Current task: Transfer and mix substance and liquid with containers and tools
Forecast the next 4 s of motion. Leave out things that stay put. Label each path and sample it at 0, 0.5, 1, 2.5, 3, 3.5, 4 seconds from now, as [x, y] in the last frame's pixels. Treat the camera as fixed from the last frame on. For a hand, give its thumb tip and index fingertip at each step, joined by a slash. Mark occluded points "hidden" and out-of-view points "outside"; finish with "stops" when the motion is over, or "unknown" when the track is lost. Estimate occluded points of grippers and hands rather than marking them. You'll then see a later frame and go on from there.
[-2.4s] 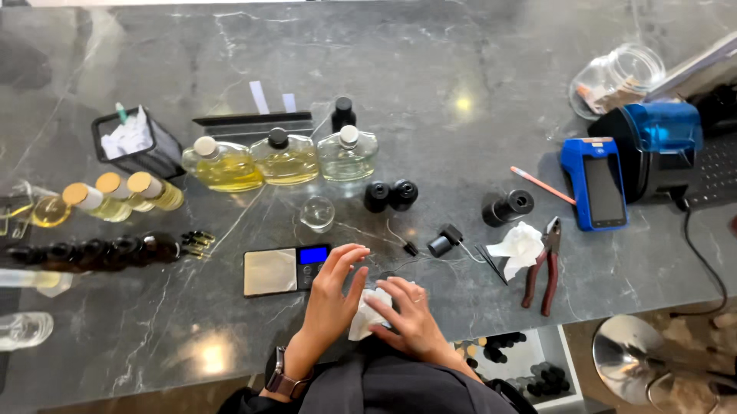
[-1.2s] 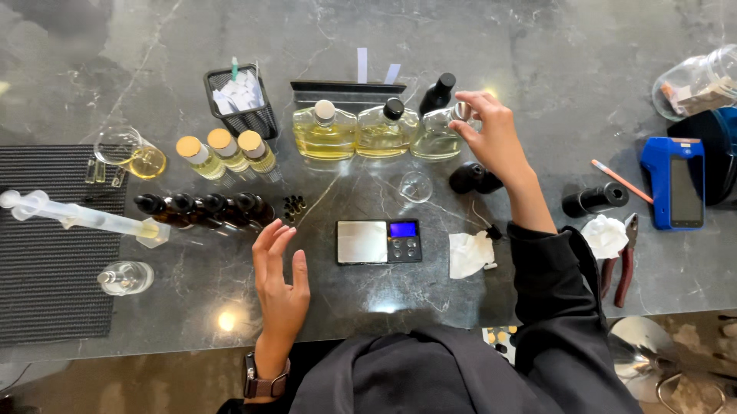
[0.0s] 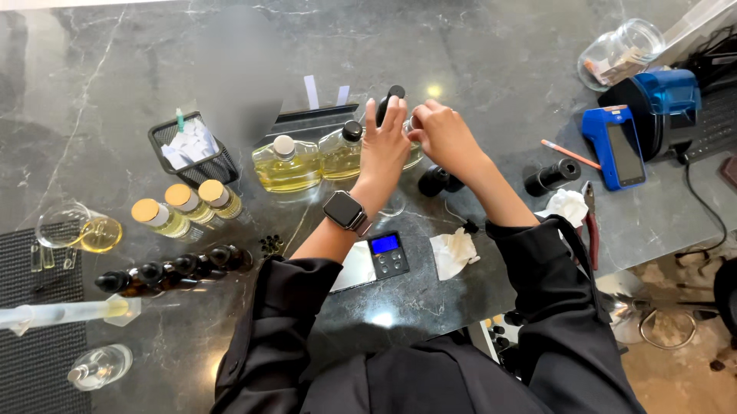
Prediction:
left hand: [401, 135]/[400, 125] [405, 151]/[397, 126] [407, 156]/[395, 122] [406, 157]/[396, 122] [406, 158]/[396, 123] [405, 157]/[398, 121] [405, 232]/[400, 157]
right hand: [413, 134]/[419, 128] [427, 130]/[417, 130] [413, 134]/[423, 123] [418, 120]/[410, 100] [404, 128]/[424, 119] [406, 135]/[414, 110] [408, 149]/[420, 100]

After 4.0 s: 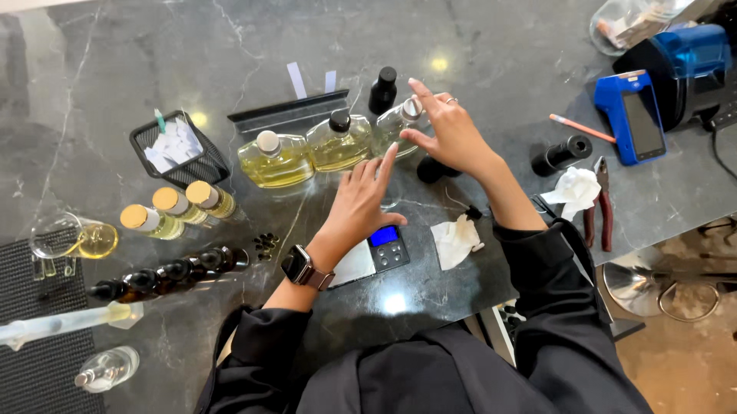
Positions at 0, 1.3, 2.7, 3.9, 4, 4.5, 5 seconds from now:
glass bottle of yellow oil with silver cap: [275, 162] [275, 162] [275, 162] [285, 160] [332, 193] [450, 249] [433, 240]
silver screw cap: [267, 141] [267, 141] [267, 141] [268, 131] [316, 158] [449, 230] hidden
left hand: [404, 223]/[393, 145] [346, 296]/[318, 230] [290, 203]/[249, 129] [275, 187]/[242, 156] [313, 227]/[287, 184] [415, 290]/[424, 243] [420, 244]/[422, 234]
right hand: [402, 136]/[412, 81] [421, 275]/[400, 260] [421, 258]/[419, 230] [415, 247]/[424, 202] [395, 267]/[417, 199] [415, 264]/[447, 212] [399, 251]/[428, 217]

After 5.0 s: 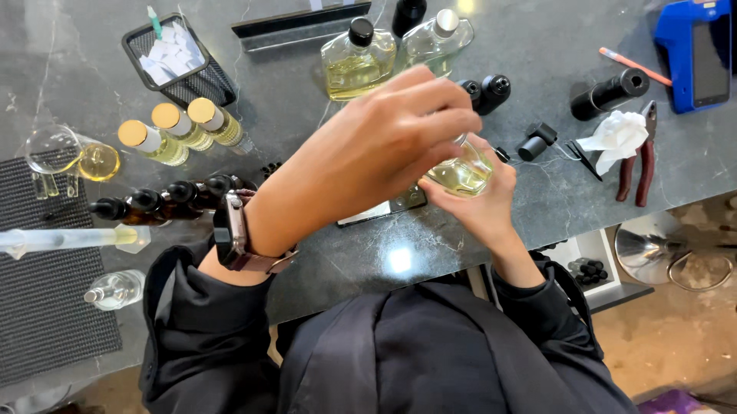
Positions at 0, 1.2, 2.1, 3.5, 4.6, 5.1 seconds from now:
glass bottle of yellow oil with silver cap: [461, 169] [397, 160] [392, 156] [387, 160] stops
left hand: [459, 151]/[465, 137] [294, 217]/[286, 200] [285, 216]/[275, 200] stops
right hand: [422, 180]/[458, 143] [399, 163]/[390, 146] [397, 158]/[383, 143] [396, 158]/[378, 145] stops

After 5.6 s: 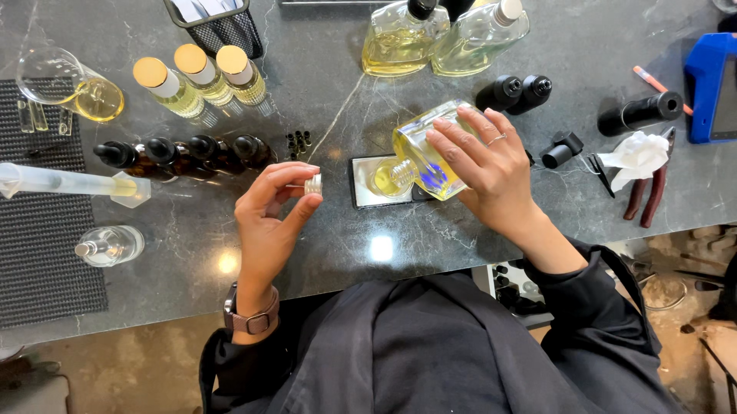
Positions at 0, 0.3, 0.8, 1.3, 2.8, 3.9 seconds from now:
glass bottle of yellow oil with silver cap: [433, 152] [433, 155] [433, 154] [434, 155] [431, 160] [377, 85]
silver screw cap: [313, 184] [315, 186] [315, 188] [314, 187] [318, 187] [362, 53]
left hand: [323, 192]/[313, 172] [325, 194]/[315, 175] [326, 195]/[315, 175] [325, 194]/[316, 175] [329, 195]/[319, 175] [367, 71]/[369, 50]
right hand: [445, 152]/[426, 132] [444, 165]/[429, 135] [451, 169]/[428, 137] [459, 169]/[429, 136] [446, 172]/[426, 136] [349, 112]/[360, 67]

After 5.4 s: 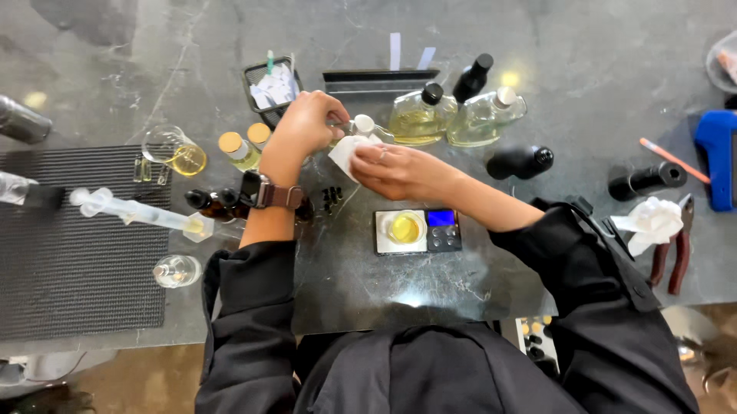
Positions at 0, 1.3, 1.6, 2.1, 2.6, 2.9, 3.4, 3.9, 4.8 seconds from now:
glass bottle of yellow oil with silver cap: [364, 138] [375, 148] [378, 144] [355, 127] [348, 128] stops
silver screw cap: [363, 123] [382, 123] [377, 122] [348, 101] stops
stained white tissue: [350, 154] [474, 180] [497, 215] [506, 213] [508, 219] stops
left hand: [341, 134]/[345, 123] [364, 140]/[363, 128] [366, 159]/[369, 119] [350, 140]/[341, 99] [373, 126]/[357, 61] [293, 287]/[296, 272] [485, 384]/[531, 364] [545, 350]/[546, 347] [519, 279]/[527, 273]
right hand: [364, 172]/[357, 170] [482, 192]/[474, 193] [508, 222]/[498, 218] [524, 228]/[518, 220] [637, 260]/[639, 233] [657, 319]/[649, 306] [466, 324]/[463, 295] [507, 327]/[486, 286] [531, 260]/[534, 256]

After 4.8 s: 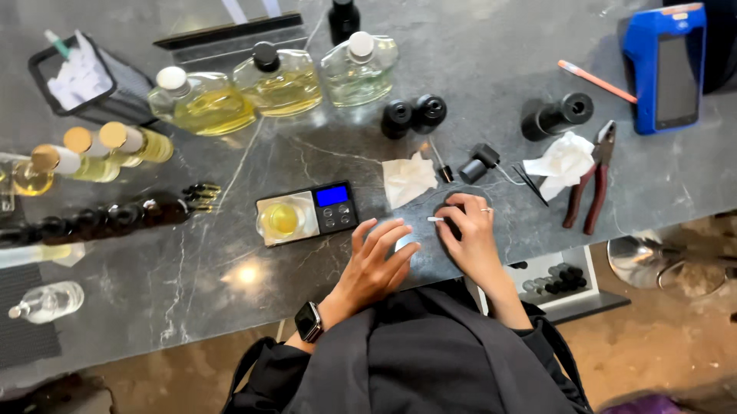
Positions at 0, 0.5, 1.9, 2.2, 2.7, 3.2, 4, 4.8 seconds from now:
small glass beaker: [281, 219] [281, 219] [253, 240] [155, 340] outside outside outside outside
stained white tissue: [408, 179] [408, 179] [380, 201] [352, 254] hidden hidden hidden hidden
small white magnetic stir bar: [435, 219] [304, 222] [259, 236] [172, 332] outside outside hidden hidden
left hand: [408, 253]/[416, 246] [316, 256]/[281, 262] [283, 245]/[235, 231] [183, 341]/[135, 333] outside outside outside outside
right hand: [437, 222]/[438, 218] [309, 221]/[308, 222] [390, 199]/[391, 195] [296, 253]/[281, 248] outside outside outside outside

